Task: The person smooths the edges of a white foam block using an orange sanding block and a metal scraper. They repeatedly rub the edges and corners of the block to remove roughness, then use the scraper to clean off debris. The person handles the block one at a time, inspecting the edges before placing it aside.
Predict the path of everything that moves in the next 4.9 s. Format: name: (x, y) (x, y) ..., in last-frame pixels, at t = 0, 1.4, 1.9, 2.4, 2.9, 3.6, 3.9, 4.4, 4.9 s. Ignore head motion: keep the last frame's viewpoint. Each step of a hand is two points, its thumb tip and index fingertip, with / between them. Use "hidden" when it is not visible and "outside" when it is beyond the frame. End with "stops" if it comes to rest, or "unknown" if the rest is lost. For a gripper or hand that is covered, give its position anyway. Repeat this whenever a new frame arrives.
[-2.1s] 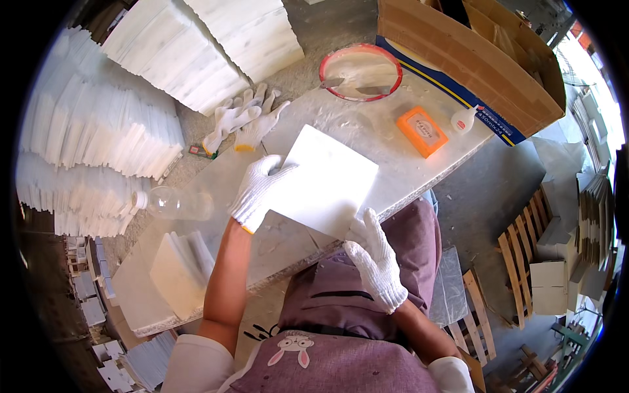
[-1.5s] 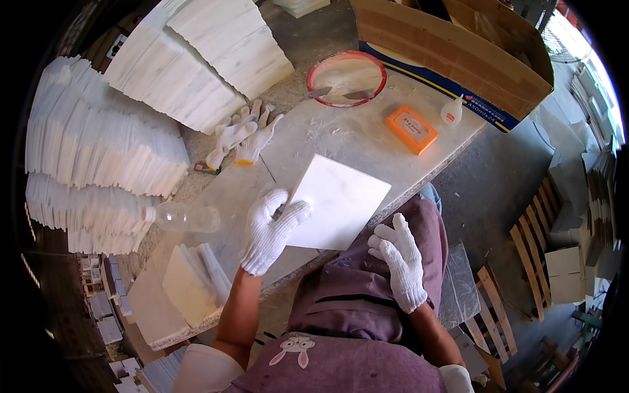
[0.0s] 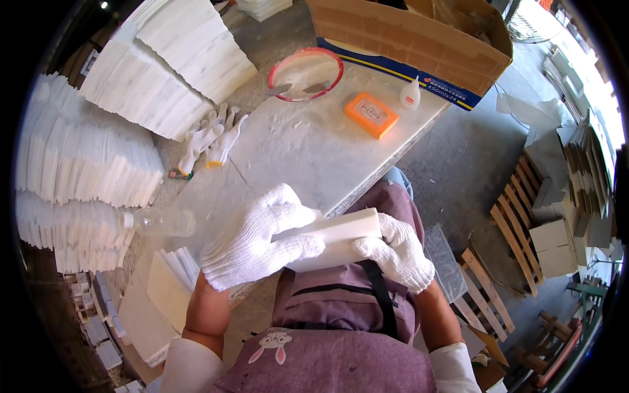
white square block: (326, 241) (333, 195) (332, 190) (335, 187) (364, 157) (374, 156) (375, 156) (380, 154) (374, 157)
orange sanding block: (371, 114) (371, 114) (371, 114) (363, 110) (415, 214) (407, 186) (397, 193) (395, 191) (405, 187)
left hand: (319, 246)/(312, 219) (329, 157)/(323, 140) (347, 148)/(330, 133) (346, 146)/(330, 132) (394, 123)/(381, 110) (403, 146)/(404, 119) (396, 145)/(399, 119) (396, 152)/(400, 125) (401, 144)/(407, 122)
right hand: (355, 247)/(349, 227) (351, 215)/(346, 206) (379, 221)/(372, 219) (366, 131)/(370, 107) (433, 219)/(418, 208) (421, 190)/(412, 180) (405, 199)/(400, 190) (404, 196)/(397, 184) (414, 189)/(409, 182)

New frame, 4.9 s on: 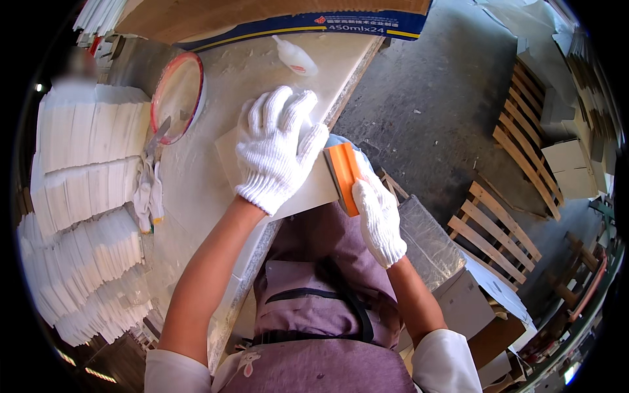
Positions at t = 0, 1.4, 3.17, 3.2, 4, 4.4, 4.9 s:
orange sanding block: (344, 179) (360, 176) (361, 172) (368, 188) (357, 170) (365, 197) (352, 172)
left hand: (316, 130)/(311, 97) (325, 125)/(312, 97) (328, 123)/(316, 98) (328, 124)/(317, 98) (327, 122)/(316, 96) (329, 124)/(316, 97) (325, 127)/(316, 98)
right hand: (352, 184)/(352, 166) (362, 183)/(365, 163) (364, 189)/(370, 166) (365, 189)/(370, 166) (359, 178)/(363, 165) (365, 204)/(373, 176) (356, 185)/(361, 155)

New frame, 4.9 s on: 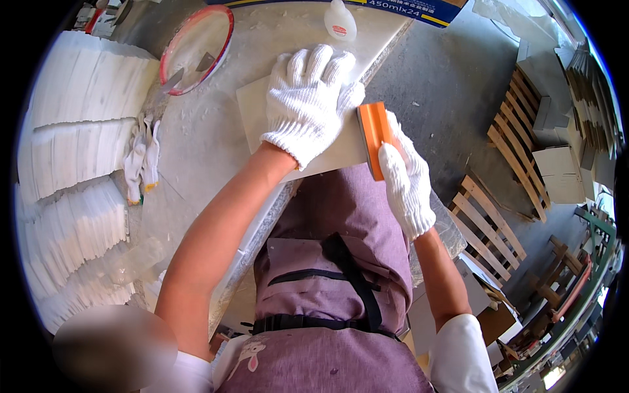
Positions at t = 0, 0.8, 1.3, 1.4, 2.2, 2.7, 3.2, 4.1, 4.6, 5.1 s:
white square block: (302, 125) (298, 131) (296, 138) (297, 141) (299, 143) (302, 138) (301, 131) (303, 131) (288, 157) (260, 219)
orange sanding block: (375, 140) (391, 203) (372, 154) (366, 170) (360, 162) (370, 146) (113, 217) (134, 245) stops
left hand: (353, 93)/(348, 63) (331, 80)/(313, 54) (307, 81)/(283, 63) (306, 81)/(282, 63) (309, 81)/(285, 64) (313, 79)/(288, 67) (303, 88)/(265, 69) (334, 167)/(332, 138) (237, 173)/(181, 139) (227, 215)/(203, 189)
right hand: (381, 151)/(382, 126) (394, 207)/(401, 180) (358, 157)/(379, 131) (352, 168)/(374, 138) (354, 164)/(377, 137) (367, 156)/(379, 133) (172, 191)/(139, 149) (353, 140)/(341, 146) (331, 192)/(326, 179) (306, 239)/(305, 220)

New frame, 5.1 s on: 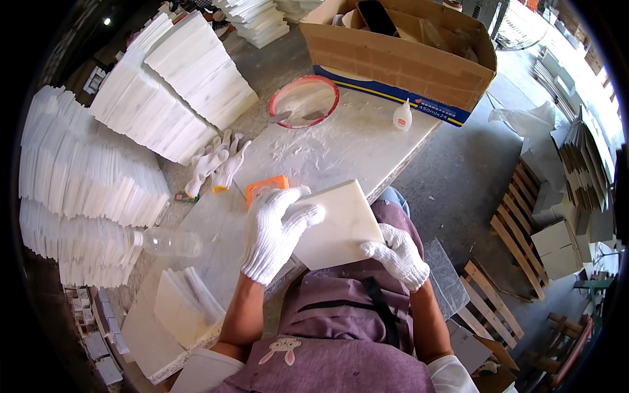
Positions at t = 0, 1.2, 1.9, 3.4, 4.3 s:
white square block: (334, 226) (332, 236) (312, 229) (297, 178) (359, 159)
flat metal scraper blade: (314, 116) (314, 116) (314, 116) (329, 118) hidden
left hand: (314, 214)/(301, 192) (276, 183)/(296, 181) (292, 227)/(292, 222) (280, 179)/(279, 185) (350, 130)/(353, 128)
right hand: (363, 248)/(359, 240) (376, 244)/(367, 240) (352, 231)/(344, 224) (351, 119)/(348, 113) unknown

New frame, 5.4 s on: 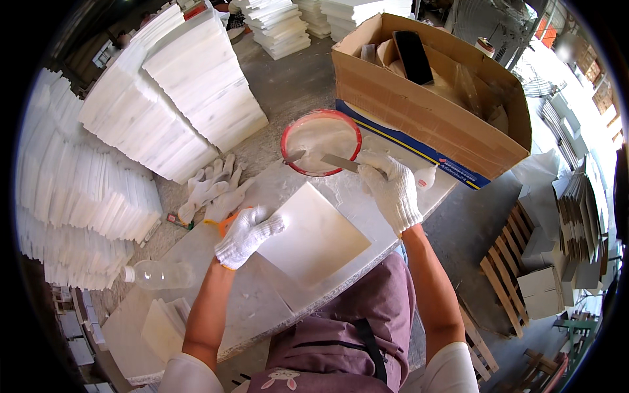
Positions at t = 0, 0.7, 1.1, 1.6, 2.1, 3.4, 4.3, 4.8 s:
white square block: (311, 234) (306, 222) (308, 213) (308, 213) (309, 214) (306, 226) (311, 238) (344, 263)
flat metal scraper blade: (341, 162) (331, 162) (328, 156) (320, 159) (320, 159) (340, 160) (329, 158) (332, 159)
left hand: (285, 223)/(284, 226) (279, 213)/(282, 218) (283, 205)/(286, 209) (284, 206)/(290, 202) (284, 205)/(290, 204) (280, 211)/(286, 216) (286, 222)/(292, 225) (327, 243)/(328, 246)
right hand: (365, 171)/(362, 163) (355, 165)/(350, 158) (360, 162)/(355, 153) (352, 165)/(348, 154) (350, 166)/(346, 154) (363, 167)/(360, 158) (346, 167)/(350, 154) (423, 203)/(440, 188)

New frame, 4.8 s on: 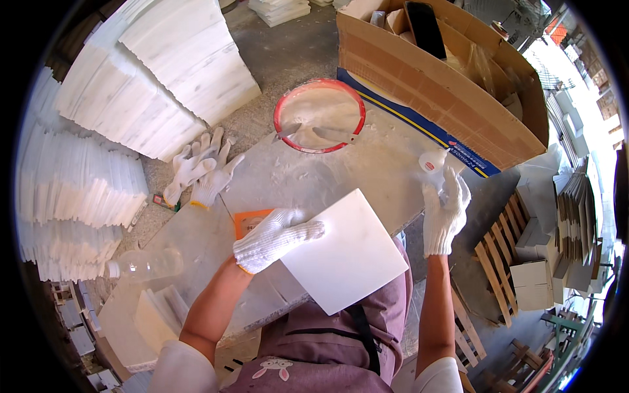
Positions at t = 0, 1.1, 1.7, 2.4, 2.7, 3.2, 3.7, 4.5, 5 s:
white square block: (342, 252) (358, 263) (357, 268) stops
small white glue bottle: (432, 163) (425, 254) (406, 246) (402, 241) (402, 241) (402, 240) (402, 240) (403, 240) (440, 209)
left hand: (325, 229)/(324, 231) (346, 238)/(347, 242) (349, 241)/(352, 242) (349, 242)/(351, 243) (348, 243)/(350, 244) (347, 243)/(350, 242) (346, 244)/(350, 242) (348, 244)/(349, 242) (344, 244)/(341, 249)
right hand: (429, 188)/(448, 173) (424, 260)/(438, 225) (413, 242)/(414, 217) (408, 239)/(411, 215) (406, 237)/(410, 215) (406, 237)/(410, 216) (406, 236)/(410, 217) (408, 236)/(411, 216) (444, 212)/(438, 196)

